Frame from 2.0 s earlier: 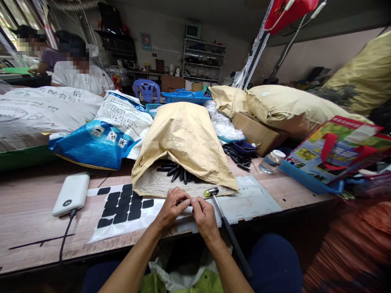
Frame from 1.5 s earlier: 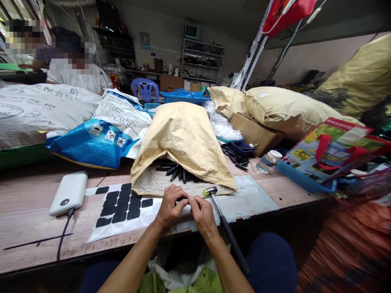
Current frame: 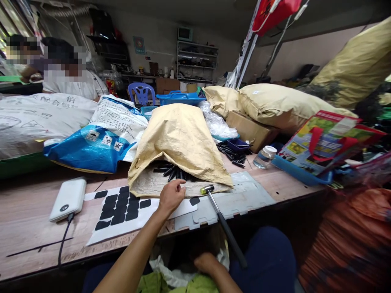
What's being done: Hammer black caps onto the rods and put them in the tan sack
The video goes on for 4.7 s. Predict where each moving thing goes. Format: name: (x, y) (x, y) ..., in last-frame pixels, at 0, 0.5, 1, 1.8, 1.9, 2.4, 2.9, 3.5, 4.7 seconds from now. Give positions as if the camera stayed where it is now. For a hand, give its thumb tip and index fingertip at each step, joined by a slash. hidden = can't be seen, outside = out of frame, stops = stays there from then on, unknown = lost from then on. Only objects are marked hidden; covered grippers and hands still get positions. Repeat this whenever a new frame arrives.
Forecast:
small mallet with black grip: (221, 219) (221, 219) (221, 219) (222, 219) (221, 218) (217, 220) (208, 221) (214, 219) (203, 221)
black rod with cap: hidden hidden (192, 184) (187, 196) stops
right hand: (195, 261)/(188, 260) (192, 266)/(191, 266) (193, 265)/(191, 265) (223, 223)/(223, 217) (221, 223)/(221, 216) (214, 223)/(214, 207) (207, 225)/(204, 208) (211, 222)/(209, 204) (203, 225)/(197, 207)

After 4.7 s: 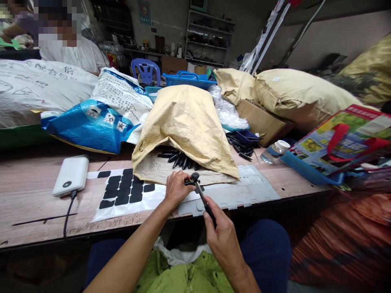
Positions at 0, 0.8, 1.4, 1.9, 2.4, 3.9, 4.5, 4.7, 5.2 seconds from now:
small mallet with black grip: (208, 210) (223, 206) stops
black rod with cap: (190, 182) (198, 184) (203, 193) (204, 197) (205, 195) (204, 199) stops
left hand: (194, 186)/(192, 182) (197, 187)/(200, 183) (202, 194)/(206, 190) (203, 196)/(206, 196) (200, 194)/(207, 193) (202, 196)/(201, 198) (203, 198)/(201, 201) (203, 199)/(201, 202) (204, 200)/(198, 204)
right hand: (208, 214)/(204, 196) (211, 200)/(213, 186) (205, 195)/(204, 196) (206, 197)/(208, 205) (204, 197)/(202, 197) (202, 202)/(204, 201) (201, 205)/(204, 204) stops

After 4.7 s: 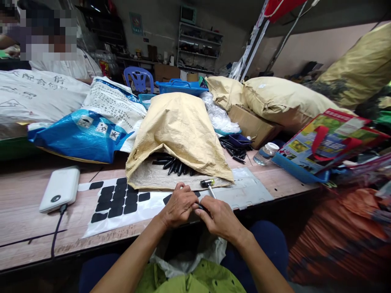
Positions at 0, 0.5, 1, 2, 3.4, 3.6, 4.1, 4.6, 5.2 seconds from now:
left hand: (199, 204)/(197, 208) (200, 205)/(194, 210) (198, 198)/(190, 208) (199, 200)/(192, 208) (199, 201)/(188, 209) (200, 203)/(190, 210) (200, 210)/(194, 212) (199, 208)/(194, 211) (189, 188)/(190, 191)
right hand: (198, 210)/(200, 211) (199, 211)/(200, 212) (198, 211)/(203, 210) (200, 207)/(203, 207) (196, 209)/(198, 211) (199, 210)/(200, 211) (199, 213)/(200, 212) (199, 211)/(197, 210) (193, 247)/(192, 243)

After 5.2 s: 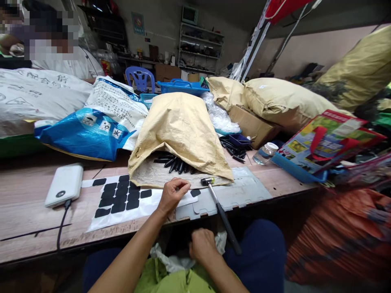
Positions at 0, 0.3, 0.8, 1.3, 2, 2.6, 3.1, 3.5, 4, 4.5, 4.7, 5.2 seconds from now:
small mallet with black grip: (221, 210) (221, 210) (221, 210) (221, 210) (219, 208) (209, 213) (208, 212) (223, 202) stops
black rod with cap: hidden hidden (192, 174) (182, 183) (188, 188) (184, 188) (184, 188) (173, 175) (183, 189) (184, 191) (183, 193) (184, 196)
left hand: (190, 185)/(190, 189) (189, 176)/(189, 172) (190, 177)/(190, 178) (176, 189)/(181, 182) (187, 191)/(187, 186) (187, 191)/(188, 186) (186, 191)/(187, 188) (178, 179)/(176, 176) (185, 189)/(185, 187) (186, 194)/(186, 189) (185, 195)/(185, 191) (186, 200)/(185, 195)
right hand: (193, 244)/(192, 240) (190, 253)/(188, 246) (191, 256)/(191, 253) (189, 254)/(183, 247) (217, 210)/(217, 203) (211, 215)/(205, 202) (208, 215)/(203, 201) (224, 205)/(221, 192) (185, 204)/(190, 201) (186, 199)/(187, 199) (185, 201)/(187, 203) (184, 203)/(187, 206)

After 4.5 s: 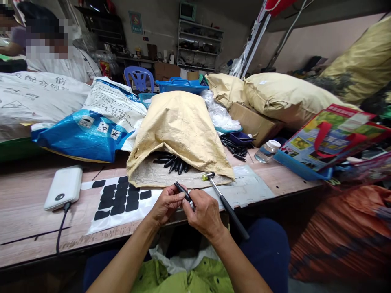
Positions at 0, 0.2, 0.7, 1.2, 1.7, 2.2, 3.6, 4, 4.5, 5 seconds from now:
black rod with cap: (183, 192) (183, 194) (183, 197) (184, 195) (183, 194) (183, 193) (193, 212) hidden hidden hidden
left hand: (186, 195)/(186, 190) (184, 196)/(185, 191) (185, 201)/(184, 195) (186, 197)/(187, 190) (186, 194)/(185, 193) (186, 191)/(185, 195) (196, 220)/(196, 207) (185, 169)/(181, 169) (179, 177)/(178, 178) (174, 178)/(182, 169)
right hand: (186, 200)/(187, 199) (185, 202)/(187, 204) (184, 204)/(187, 207) (190, 205)/(193, 212) (189, 202)/(192, 213) (184, 207)/(191, 208) (195, 225)/(203, 234) (197, 247)/(198, 247) (196, 253)/(197, 251) (197, 253)/(198, 252)

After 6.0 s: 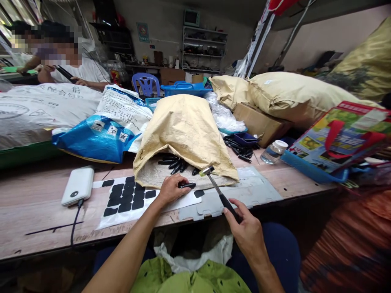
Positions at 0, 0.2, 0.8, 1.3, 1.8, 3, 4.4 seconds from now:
small mallet with black grip: (226, 203) (221, 211) (210, 209) (209, 210) (220, 203) stops
black rod with cap: (188, 186) (188, 186) (187, 185) (187, 185) (187, 184) (192, 196) (194, 199)
left hand: (189, 188)/(188, 184) (189, 188)/(189, 185) (189, 188)/(190, 184) (188, 188)/(189, 184) (189, 186)/(189, 184) (193, 201)/(194, 197) (192, 199)/(195, 198)
right hand: (226, 209)/(228, 203) (216, 213)/(217, 200) (207, 211)/(206, 199) (206, 212)/(205, 200) (221, 207)/(220, 195) (196, 200)/(195, 198) (192, 199)/(194, 204)

